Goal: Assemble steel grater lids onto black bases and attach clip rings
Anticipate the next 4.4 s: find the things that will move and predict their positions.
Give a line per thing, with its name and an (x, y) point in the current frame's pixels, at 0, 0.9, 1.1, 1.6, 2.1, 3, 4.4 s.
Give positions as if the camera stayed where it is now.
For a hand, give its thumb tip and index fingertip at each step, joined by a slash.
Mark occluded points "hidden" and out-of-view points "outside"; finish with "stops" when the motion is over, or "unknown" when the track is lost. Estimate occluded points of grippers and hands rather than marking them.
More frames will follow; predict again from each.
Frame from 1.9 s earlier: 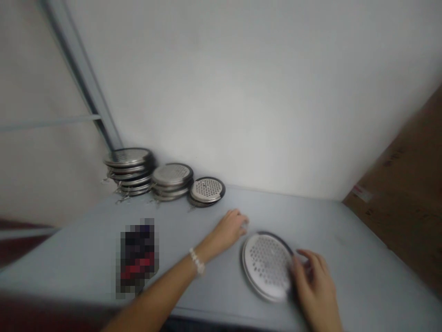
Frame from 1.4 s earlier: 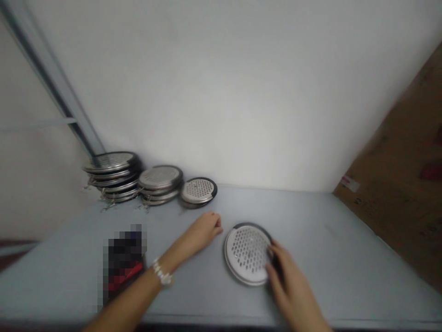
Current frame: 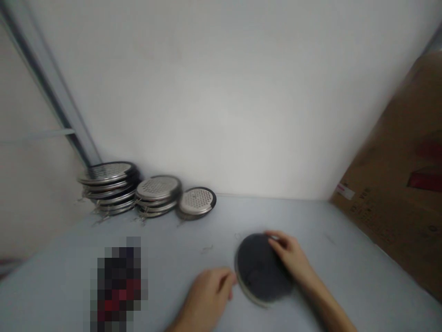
small metal clasp: (207, 249) (211, 249) (224, 250) (261, 277) (253, 274) (261, 257) (250, 294)
small wire clip ring: (237, 236) (237, 236) (237, 236) (237, 236) (237, 236) (239, 233) (248, 295)
left hand: (234, 270)/(234, 293) (205, 252)/(211, 251) (225, 255)/(225, 253) (264, 285)/(260, 278) (250, 274)/(253, 278) (242, 232)/(240, 231) (242, 305)/(250, 314)
right hand: (267, 237)/(262, 233) (266, 264)/(257, 262) (259, 273)/(249, 261) (263, 286)/(254, 282) (261, 279)/(254, 280) (262, 257)/(260, 249) (244, 292)/(244, 302)

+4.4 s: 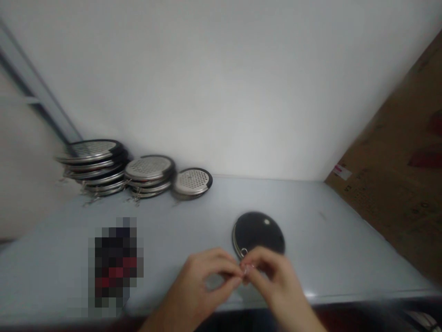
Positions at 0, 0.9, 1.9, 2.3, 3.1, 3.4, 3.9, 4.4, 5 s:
small metal clasp: (246, 268) (242, 262) (237, 262) (237, 264) (239, 269) (240, 268) (235, 265) (241, 261) (252, 267)
small wire clip ring: (244, 268) (240, 263) (235, 262) (235, 265) (237, 268) (238, 267) (233, 265) (240, 262) (246, 266)
left hand: (238, 277)/(246, 285) (230, 270)/(240, 281) (224, 265)/(232, 275) (225, 264)/(232, 274) (242, 284)/(239, 268) (241, 279)/(241, 264) (241, 273)/(235, 263) (240, 273)/(238, 262) (240, 262)/(247, 270)
right hand: (240, 265)/(240, 274) (242, 262)/(239, 270) (247, 268)/(235, 269) (246, 273)/(234, 279) (242, 270)/(238, 284) (243, 269)/(240, 284) (240, 268)/(235, 278) (243, 262)/(239, 275) (249, 276)/(246, 249)

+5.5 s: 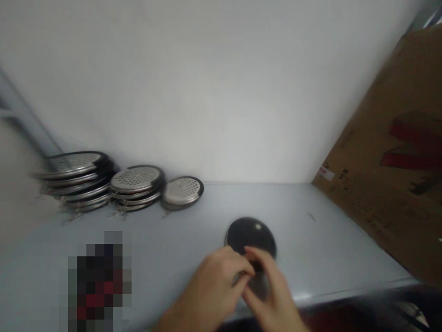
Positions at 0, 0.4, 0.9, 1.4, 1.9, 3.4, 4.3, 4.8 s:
round steel grater lid with black base: (250, 244) (236, 239) (232, 238) (232, 238) (232, 238) (244, 232) (247, 230) (248, 230)
small metal clasp: (236, 265) (231, 258) (226, 252) (225, 254) (225, 253) hidden hidden hidden
small wire clip ring: (232, 264) (228, 258) (224, 252) (224, 254) hidden hidden hidden hidden
left hand: (244, 272)/(254, 277) (234, 256)/(245, 258) (223, 251)/(228, 252) (220, 253)/(226, 260) (221, 253)/(225, 261) (239, 226)/(246, 223) (242, 211)/(247, 210) (246, 211)/(246, 209)
right hand: (245, 279)/(248, 250) (256, 262)/(248, 238) (232, 259)/(225, 256) (235, 262)/(223, 262) (235, 261)/(223, 263) (248, 252)/(238, 254) (248, 250)/(241, 254) (249, 250)/(244, 255)

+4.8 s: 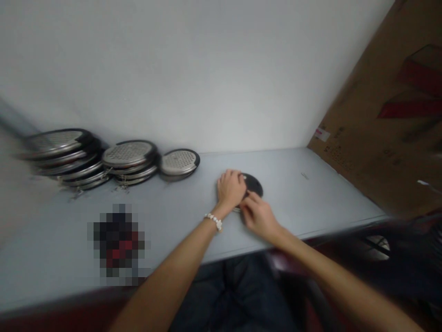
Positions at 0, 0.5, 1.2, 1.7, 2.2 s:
left hand: (241, 176)/(241, 174) (240, 178)/(240, 175) (240, 177)/(240, 174) (236, 183)/(239, 178) (244, 206)/(244, 203)
right hand: (244, 207)/(240, 211) (245, 207)/(240, 211) (248, 207)/(243, 210) (254, 205)/(250, 208) (246, 202)/(245, 205)

